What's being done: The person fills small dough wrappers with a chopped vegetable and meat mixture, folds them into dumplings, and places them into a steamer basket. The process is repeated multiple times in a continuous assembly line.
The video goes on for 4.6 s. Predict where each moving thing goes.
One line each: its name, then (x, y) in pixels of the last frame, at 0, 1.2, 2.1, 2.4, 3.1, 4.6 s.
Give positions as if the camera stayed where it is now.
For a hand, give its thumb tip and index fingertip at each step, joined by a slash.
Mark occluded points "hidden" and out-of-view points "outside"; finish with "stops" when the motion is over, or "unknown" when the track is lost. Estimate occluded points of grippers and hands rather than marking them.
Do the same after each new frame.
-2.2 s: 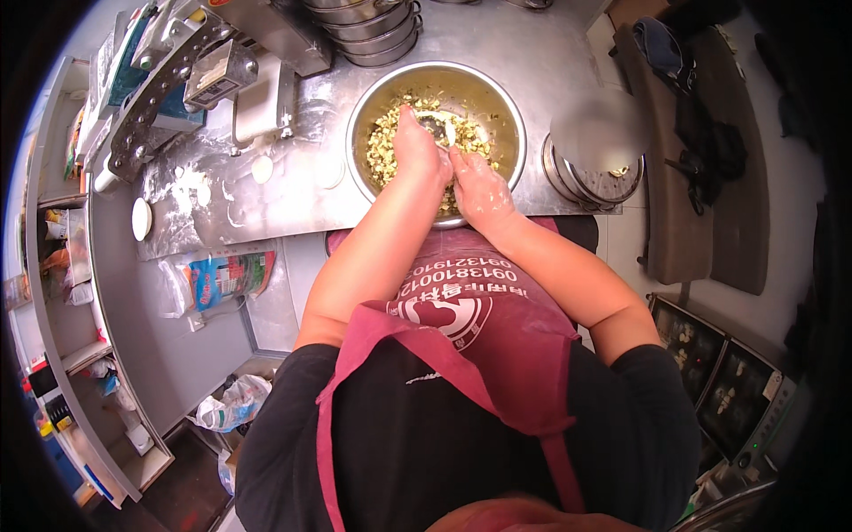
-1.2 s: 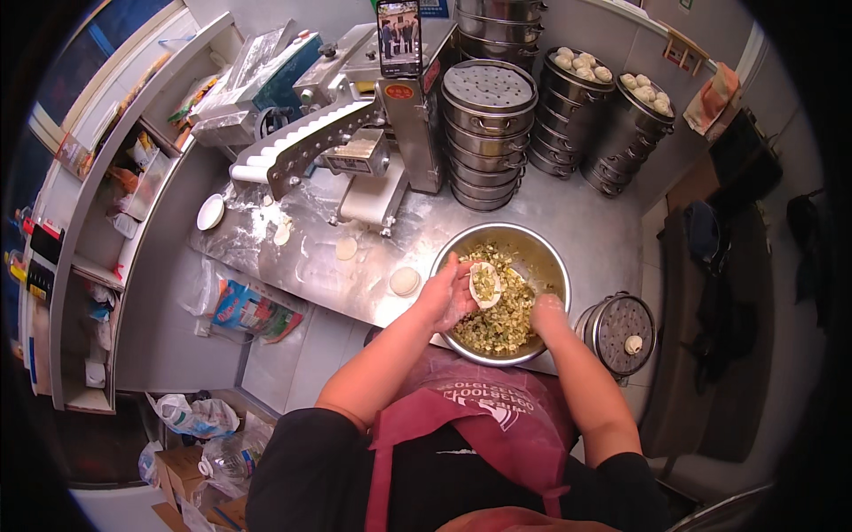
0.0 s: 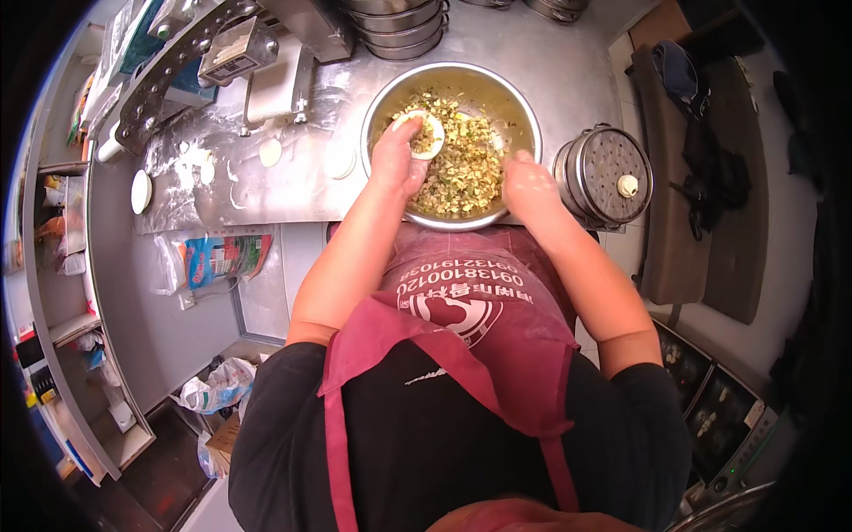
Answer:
white filled dumpling: (421, 134) (455, 156) (446, 140) (441, 141) stops
left hand: (410, 119)/(421, 108) (462, 159)/(471, 130) (451, 139)/(451, 115) (448, 138)/(456, 122) (438, 132)/(453, 114) (427, 103)/(458, 110)
right hand: (501, 172)/(496, 165) (467, 149)/(469, 142) (462, 141)/(467, 134) (456, 141)/(459, 132) (450, 142)/(458, 131) (457, 136)/(456, 123)

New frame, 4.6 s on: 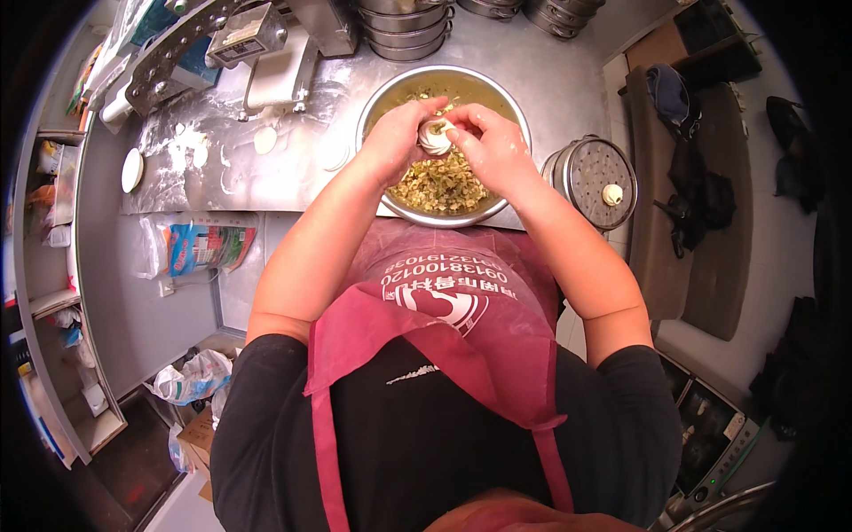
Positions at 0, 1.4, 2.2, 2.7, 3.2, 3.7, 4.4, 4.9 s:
white filled dumpling: (612, 194) (612, 194) (612, 194) (612, 194) (612, 194) (605, 191) (600, 178) (606, 180)
white filled dumpling: (435, 136) (438, 141) (437, 142) (474, 176) (578, 167) (585, 168) stops
left hand: (427, 99)/(455, 109) (435, 93)/(447, 141) (430, 91)/(455, 135) (462, 113)/(493, 146) (435, 128)/(455, 146) (424, 134)/(439, 147) (400, 141)/(413, 146) (325, 121)/(325, 119)
right hand: (453, 133)/(452, 121) (453, 143)/(459, 143) (455, 144)/(458, 138) (473, 184)/(472, 150) (572, 172)/(576, 156) (601, 201)/(613, 181) (596, 186)/(605, 166) (604, 185)/(609, 170)

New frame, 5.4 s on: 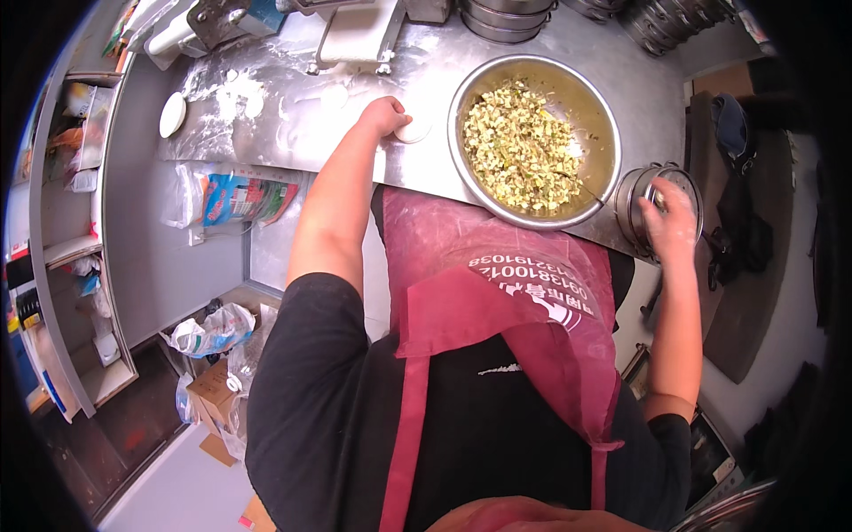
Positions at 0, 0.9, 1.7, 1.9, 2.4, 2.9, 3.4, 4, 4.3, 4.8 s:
metal spoon: (586, 190) (586, 190) (583, 158) (580, 148) (557, 157) (556, 170) (561, 135) (549, 132) (559, 165) hidden
white filled dumpling: (660, 199) (681, 211) stops
dough wrapper dumpling: (411, 128) (418, 135) (426, 132) (396, 104) (468, 100) (516, 128) (581, 124) (543, 134) (525, 112) (553, 127)
left hand: (409, 120)/(400, 112) (421, 133)/(421, 115) (410, 128)/(409, 123) (381, 100)/(386, 93) (433, 105)/(444, 86) (473, 103)/(493, 101) (544, 84)/(567, 93) (492, 101)/(521, 97) (474, 82)/(498, 79) (535, 122)/(533, 94)
right hand: (648, 202)/(657, 181) (598, 214)/(605, 194) (592, 174)/(591, 172) (594, 149)/(592, 147) (560, 164)/(557, 166) (565, 176)/(560, 169) (560, 176)/(564, 149) (561, 176)/(559, 154) (577, 197)/(570, 182) (564, 133)/(564, 145)

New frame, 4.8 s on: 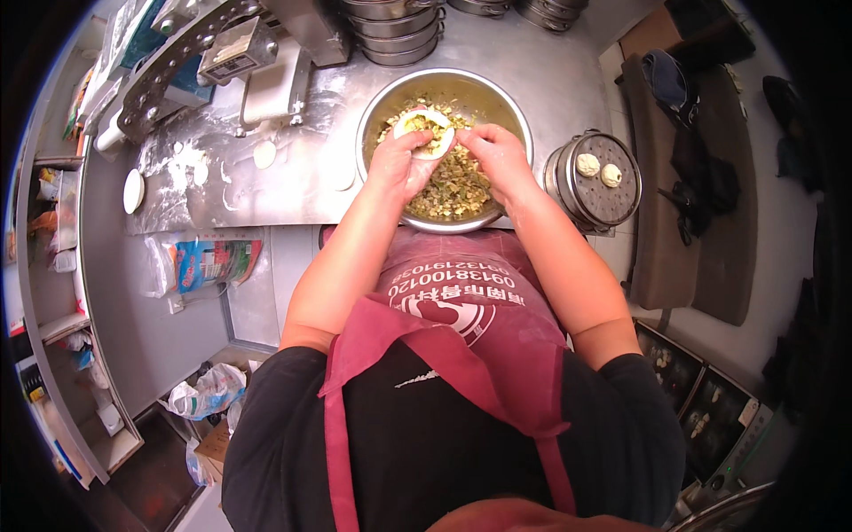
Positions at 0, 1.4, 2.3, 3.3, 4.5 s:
dough wrapper dumpling: (423, 133) (446, 142) (444, 151) stops
left hand: (429, 133)/(425, 107) (439, 140)/(450, 124) (441, 144)/(458, 125) (438, 128)/(454, 113) (439, 142)/(446, 127)

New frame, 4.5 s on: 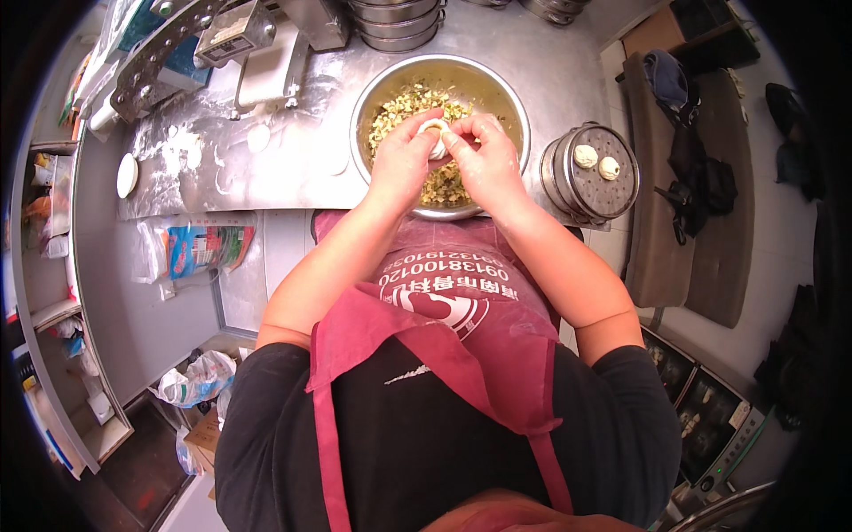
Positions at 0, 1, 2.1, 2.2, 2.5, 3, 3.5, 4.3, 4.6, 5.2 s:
dough wrapper dumpling: (434, 138) (428, 143) (422, 137) (423, 138) (405, 130) (414, 118) (423, 119) (431, 126) (439, 126) (600, 188)
left hand: (433, 127)/(441, 111) (407, 101)/(442, 127) (413, 86)/(439, 128) (414, 86)/(439, 128) (373, 78)/(436, 109) (338, 92)/(421, 88) (363, 101)/(430, 88) (344, 102)/(436, 92) (363, 81)/(450, 89) (411, 102)/(436, 115)
right hand: (449, 132)/(453, 127) (444, 140)/(444, 133) (439, 140)/(445, 136) (439, 140)/(445, 136) (459, 133)/(456, 117) (443, 142)/(448, 133) (439, 135)/(445, 126) (448, 145)/(448, 123) (478, 180)/(511, 124) (586, 191)/(599, 175)

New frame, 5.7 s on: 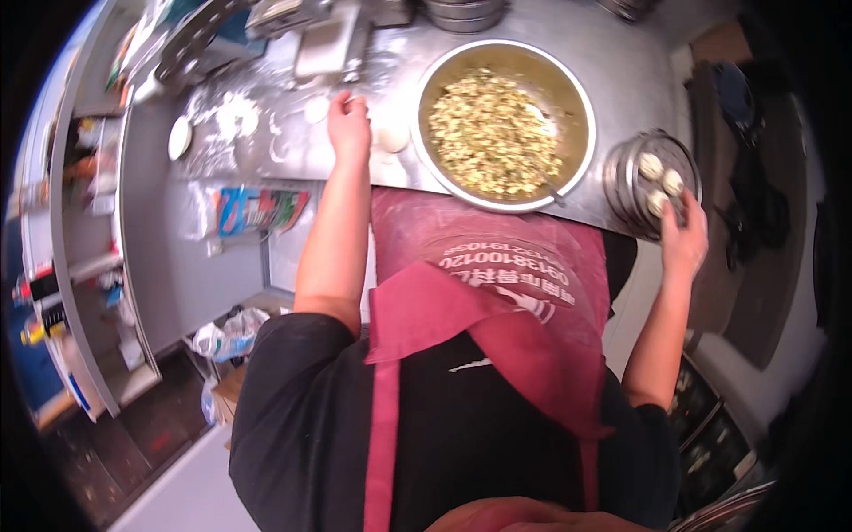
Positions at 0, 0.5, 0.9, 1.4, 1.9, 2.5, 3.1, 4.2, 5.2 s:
metal spoon: (552, 193) (552, 193) (552, 193) (552, 193) (552, 193) (552, 193) (552, 193) (548, 123) (530, 121)
round dough wrapper: (391, 136) (399, 138) (403, 138) (404, 138) (410, 137) (402, 122) (347, 117) (463, 121) (497, 107)
left hand: (362, 99)/(350, 93) (397, 131)/(388, 128) (401, 134)/(389, 127) (401, 135)/(391, 126) (407, 125)/(397, 122) (392, 116)/(391, 113) (332, 110)/(343, 103) (431, 101)/(465, 93) (477, 78)/(494, 80)
right hand: (666, 204)/(684, 190) (629, 198)/(641, 178) (617, 193)/(625, 176) (611, 199)/(620, 183) (602, 198)/(611, 181) (631, 216)/(641, 202) (643, 316)/(650, 310) (564, 132)/(564, 132) (536, 137)/(533, 123)

